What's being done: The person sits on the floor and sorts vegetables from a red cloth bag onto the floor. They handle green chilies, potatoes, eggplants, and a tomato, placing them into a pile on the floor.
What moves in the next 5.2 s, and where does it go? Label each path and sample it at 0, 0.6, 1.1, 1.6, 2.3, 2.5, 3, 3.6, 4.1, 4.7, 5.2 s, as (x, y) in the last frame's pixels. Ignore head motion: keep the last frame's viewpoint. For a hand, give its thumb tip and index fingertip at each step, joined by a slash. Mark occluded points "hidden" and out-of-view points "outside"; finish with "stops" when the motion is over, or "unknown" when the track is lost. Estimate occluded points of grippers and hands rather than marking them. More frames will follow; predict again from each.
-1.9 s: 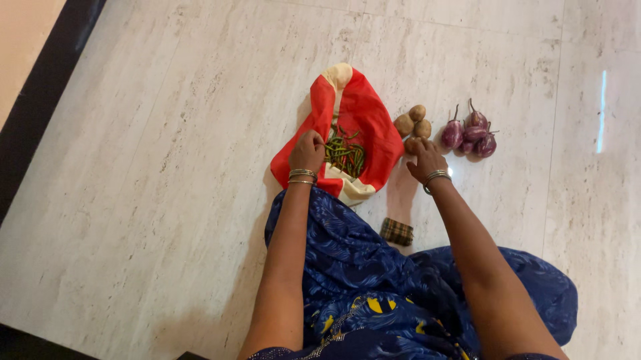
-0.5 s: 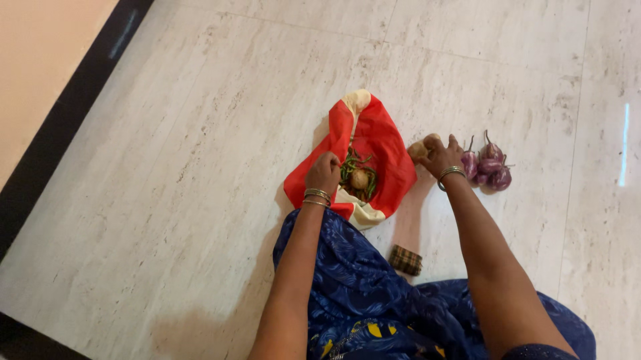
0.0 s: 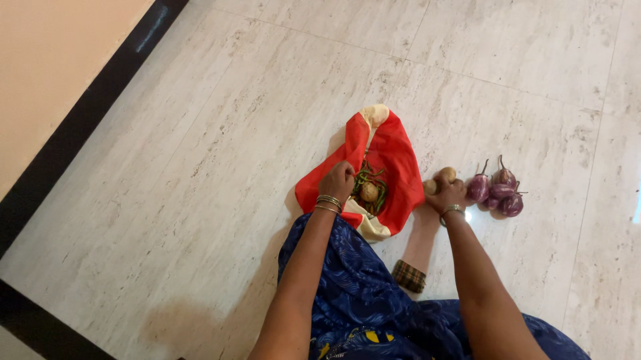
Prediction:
handful of brown potatoes: (440, 181) (435, 240) (365, 184) stops
handful of purple eggplants: (504, 198) (504, 198) (504, 198) (503, 192) (490, 193) (485, 201) (481, 202) (479, 224) (450, 232) (353, 201) (353, 201)
plump purple eggplant: (478, 188) (478, 188) (478, 188) (478, 188) (476, 194) (472, 200) (467, 201) (445, 216) (445, 216) (447, 220) (485, 207)
small purple eggplant: (505, 178) (505, 178) (505, 178) (505, 178) (505, 178) (505, 178) (505, 178) (505, 178) (505, 178) (505, 178) (488, 188)
left hand: (348, 174)/(350, 172) (348, 177)/(348, 174) (342, 171)/(345, 174) (347, 171)/(350, 172) (345, 172)/(350, 172) (346, 172)/(351, 172) (346, 174)/(350, 174) (348, 162)/(344, 156) stops
right hand: (420, 193)/(435, 176) (436, 232)/(436, 227) (401, 214)/(397, 200) (479, 186)/(500, 175) (469, 192)/(487, 184) (471, 200)/(482, 193) (460, 206)/(479, 210) (466, 230)/(471, 219) (463, 216)/(458, 210) (434, 226)/(439, 219) (475, 201)/(495, 171)

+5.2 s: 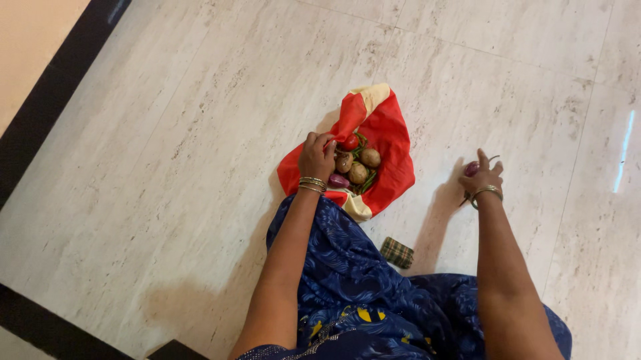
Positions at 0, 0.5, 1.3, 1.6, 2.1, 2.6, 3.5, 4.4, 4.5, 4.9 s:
red and cream cloth bag: (351, 152) (349, 152) (354, 146) (361, 147) (361, 145) (337, 137) (345, 144) (345, 141) (348, 142) (344, 150)
plump purple eggplant: (471, 188) (453, 218) (384, 191) (358, 168) stops
small purple eggplant: (473, 169) (469, 194) (375, 174) (324, 166) stops
folded checked cloth: (397, 253) (397, 253) (397, 253) (397, 253) (395, 245) (403, 245) (437, 263) (434, 261) (435, 259) (430, 255)
left hand: (335, 142)/(332, 137) (334, 142)/(332, 139) (331, 139)/(328, 135) (322, 134)/(321, 132) (313, 138)/(310, 132) (270, 141)/(269, 140) (373, 181)/(377, 169) (387, 216)/(387, 207) (394, 220)/(394, 209) (330, 151)/(324, 148)
right hand: (461, 182)/(482, 151) (450, 201)/(457, 193) (404, 169)/(394, 157) (403, 196)/(395, 186) (392, 259)/(397, 232) (400, 246)/(403, 239) (424, 261)/(428, 245) (430, 259)/(433, 249) (431, 260)/(437, 245) (430, 253)/(432, 246)

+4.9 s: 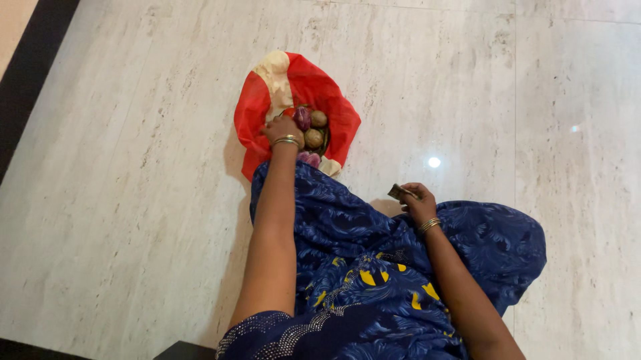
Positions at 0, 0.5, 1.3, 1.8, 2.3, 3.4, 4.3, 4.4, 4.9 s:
long-stemmed purple eggplant: hidden hidden (396, 190) (382, 187) (393, 189) (387, 188) (387, 188) (391, 192) (383, 179)
folded checked cloth: (401, 193) (398, 196) (405, 204) (403, 198) (412, 186) (395, 185) (395, 186) (402, 184) (388, 188)
left hand: (289, 125)/(283, 125) (293, 135)/(285, 136) (396, 194)/(402, 173) (379, 171)/(387, 171) (392, 173)/(400, 180) (389, 168)/(397, 173) (388, 168)/(396, 174) (392, 174)/(398, 178) (378, 163)/(383, 169)
right hand: (403, 194)/(404, 188) (401, 199)/(398, 190) (401, 190)/(396, 182) (404, 199)/(407, 187) (415, 183)/(415, 174) (401, 190)/(399, 182) (399, 191)/(397, 184) (406, 184)/(405, 178) (390, 193)/(387, 187)

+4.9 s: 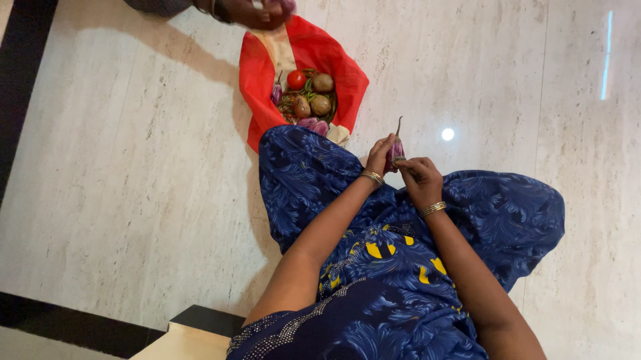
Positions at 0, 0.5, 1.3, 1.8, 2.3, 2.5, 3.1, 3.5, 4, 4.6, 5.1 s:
long-stemmed purple eggplant: (396, 153) (408, 167) (408, 167) (403, 154) (403, 158) (397, 149) (400, 151) (409, 169) (398, 151) (400, 157) (399, 152)
folded checked cloth: (401, 162) (421, 157) (420, 157) (412, 162) (409, 155) (397, 163) (401, 162) (426, 157) (399, 163) (406, 157) (400, 164)
left hand: (390, 135)/(396, 141) (410, 147)/(415, 156) (409, 150)/(414, 158) (398, 137)/(405, 149) (398, 141)/(407, 150) (394, 137)/(394, 143) (394, 138)/(398, 146) (410, 152)/(413, 162) (394, 138)/(396, 144) (399, 141)/(405, 152) (396, 137)/(404, 151)
right hand: (402, 168)/(400, 162) (424, 157)/(424, 151) (424, 157)/(424, 154) (415, 163)/(413, 159) (415, 162)/(412, 157) (404, 167)/(400, 162) (406, 168)/(402, 162) (429, 157)/(430, 152) (403, 169)/(399, 162) (411, 164)/(409, 157) (404, 170)/(401, 165)

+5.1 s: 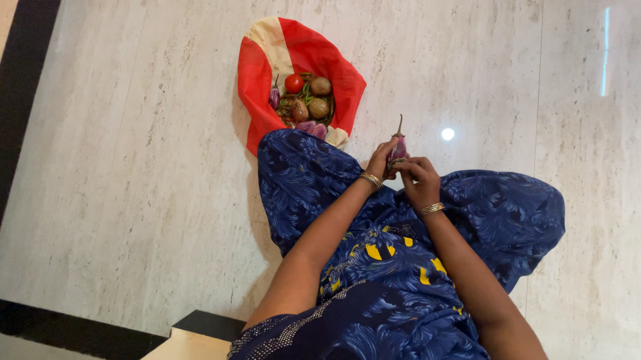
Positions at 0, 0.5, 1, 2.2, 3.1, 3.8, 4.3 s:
long-stemmed purple eggplant: (398, 151) (399, 150) (405, 165) (395, 149) (395, 149) (395, 148) (401, 156)
folded checked cloth: (399, 163) (400, 159) (418, 153) (397, 163) (396, 163) (396, 164) (405, 160)
left hand: (394, 136)/(402, 150) (395, 137)/(399, 148) (406, 147)/(412, 164) (389, 136)/(396, 146) (389, 136)/(396, 150) (389, 136)/(396, 146) (400, 142)/(403, 155)
right hand: (403, 169)/(400, 164) (405, 167)/(402, 161) (423, 155)/(423, 148) (404, 167)/(399, 161) (401, 168)/(397, 161) (402, 170)/(399, 164) (411, 163)/(408, 158)

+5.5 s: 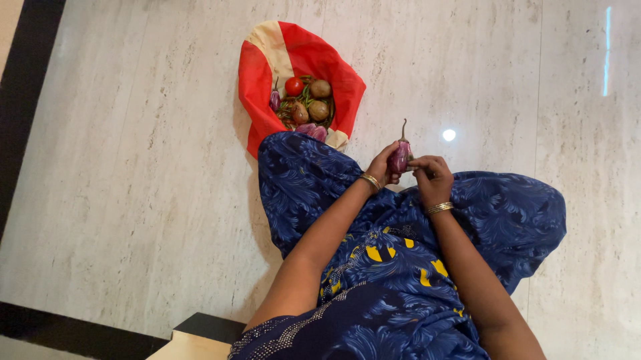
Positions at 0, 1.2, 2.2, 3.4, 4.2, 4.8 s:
right hand: (417, 166)/(413, 162) (422, 159)/(420, 152) (403, 168)/(402, 162) (416, 163)/(414, 159) (410, 167)/(409, 162) (412, 164)/(414, 149)

